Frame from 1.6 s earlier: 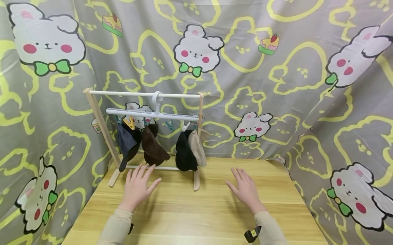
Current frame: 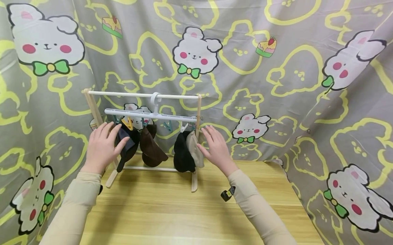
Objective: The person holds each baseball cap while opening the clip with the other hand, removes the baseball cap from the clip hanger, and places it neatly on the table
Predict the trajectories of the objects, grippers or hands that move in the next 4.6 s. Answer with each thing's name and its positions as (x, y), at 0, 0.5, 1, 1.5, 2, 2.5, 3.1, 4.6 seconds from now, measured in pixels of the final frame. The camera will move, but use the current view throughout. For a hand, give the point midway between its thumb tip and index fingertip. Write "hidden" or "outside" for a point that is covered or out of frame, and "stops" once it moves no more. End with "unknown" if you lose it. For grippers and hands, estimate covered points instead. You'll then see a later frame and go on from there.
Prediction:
wooden drying rack with white rails: (146, 134) (146, 134) (146, 134) (146, 133) (146, 134) (147, 134) (151, 136) (174, 136)
navy baseball cap: (128, 143) (128, 143) (128, 143) (128, 143) (128, 143) (128, 142) (130, 144) (151, 143)
pale blue clip hanger: (153, 116) (153, 116) (153, 116) (153, 116) (153, 116) (154, 115) (158, 116) (181, 117)
left hand: (122, 132) (114, 115) (116, 103) (116, 94) (114, 94) (116, 94) (119, 97) (145, 98)
right hand: (200, 137) (189, 123) (181, 106) (180, 101) (179, 102) (181, 102) (185, 103) (209, 103)

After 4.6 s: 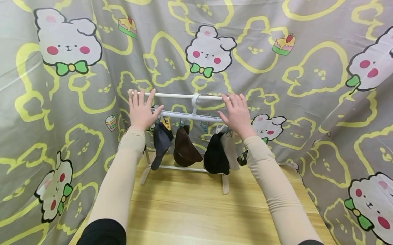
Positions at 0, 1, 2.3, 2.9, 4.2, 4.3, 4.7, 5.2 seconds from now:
wooden drying rack with white rails: (185, 135) (200, 137) (224, 139) stops
navy baseball cap: (162, 142) (175, 145) (196, 147) (198, 147) (199, 145) (199, 145) (198, 146) (200, 149)
pale blue clip hanger: (192, 116) (208, 118) (233, 120) stops
left hand: (158, 97) (174, 100) (200, 101) unknown
right hand: (221, 103) (240, 103) (268, 104) stops

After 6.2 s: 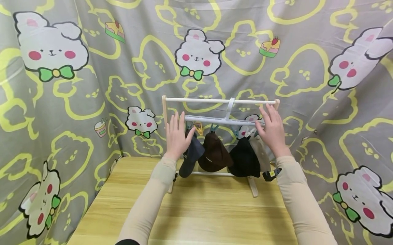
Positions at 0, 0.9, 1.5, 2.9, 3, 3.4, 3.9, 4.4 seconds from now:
left hand: (189, 120) (186, 134) (184, 142) (187, 143) (187, 143) (188, 142) (190, 143) (190, 145)
right hand: (260, 114) (247, 129) (230, 132) (201, 135) (200, 136) (196, 136) (192, 138) (192, 137)

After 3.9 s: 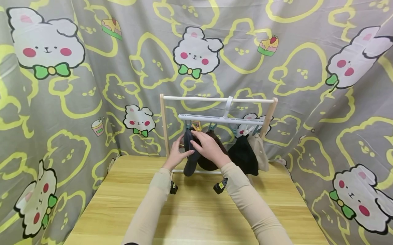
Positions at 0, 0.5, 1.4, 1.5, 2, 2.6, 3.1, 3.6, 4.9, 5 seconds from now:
navy baseball cap: (190, 150) (191, 150) (191, 151) (191, 151) (188, 154) (184, 155) (182, 155) stops
left hand: (188, 142) (189, 143) (190, 145) (190, 145) (187, 147) (183, 150) (180, 151) (178, 153) stops

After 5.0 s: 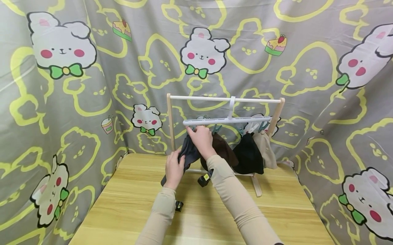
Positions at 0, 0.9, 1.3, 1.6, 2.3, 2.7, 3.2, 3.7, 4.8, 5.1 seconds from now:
navy baseball cap: (187, 155) (185, 157) (184, 156) (184, 156) (182, 157) (181, 157) (178, 159) (175, 159) (165, 164) (162, 167)
left hand: (183, 153) (180, 156) (179, 156) (178, 156) (176, 156) (174, 157) (171, 159) (168, 160) (159, 164) (157, 165)
right hand: (190, 133) (194, 133) (195, 131) (194, 127) (194, 118) (196, 123) (199, 127) stops

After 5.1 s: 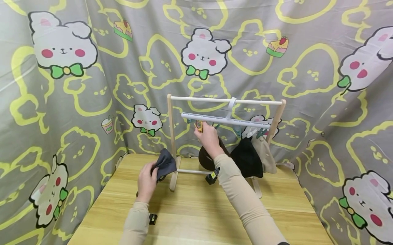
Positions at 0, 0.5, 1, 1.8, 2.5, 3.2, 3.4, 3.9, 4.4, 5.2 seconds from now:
navy baseball cap: (162, 167) (159, 171) (157, 175) (149, 186) (142, 189) (137, 191) (136, 191) (132, 192) stops
left hand: (156, 166) (153, 169) (150, 173) (149, 183) (144, 190) (138, 198) (137, 198) (136, 202) stops

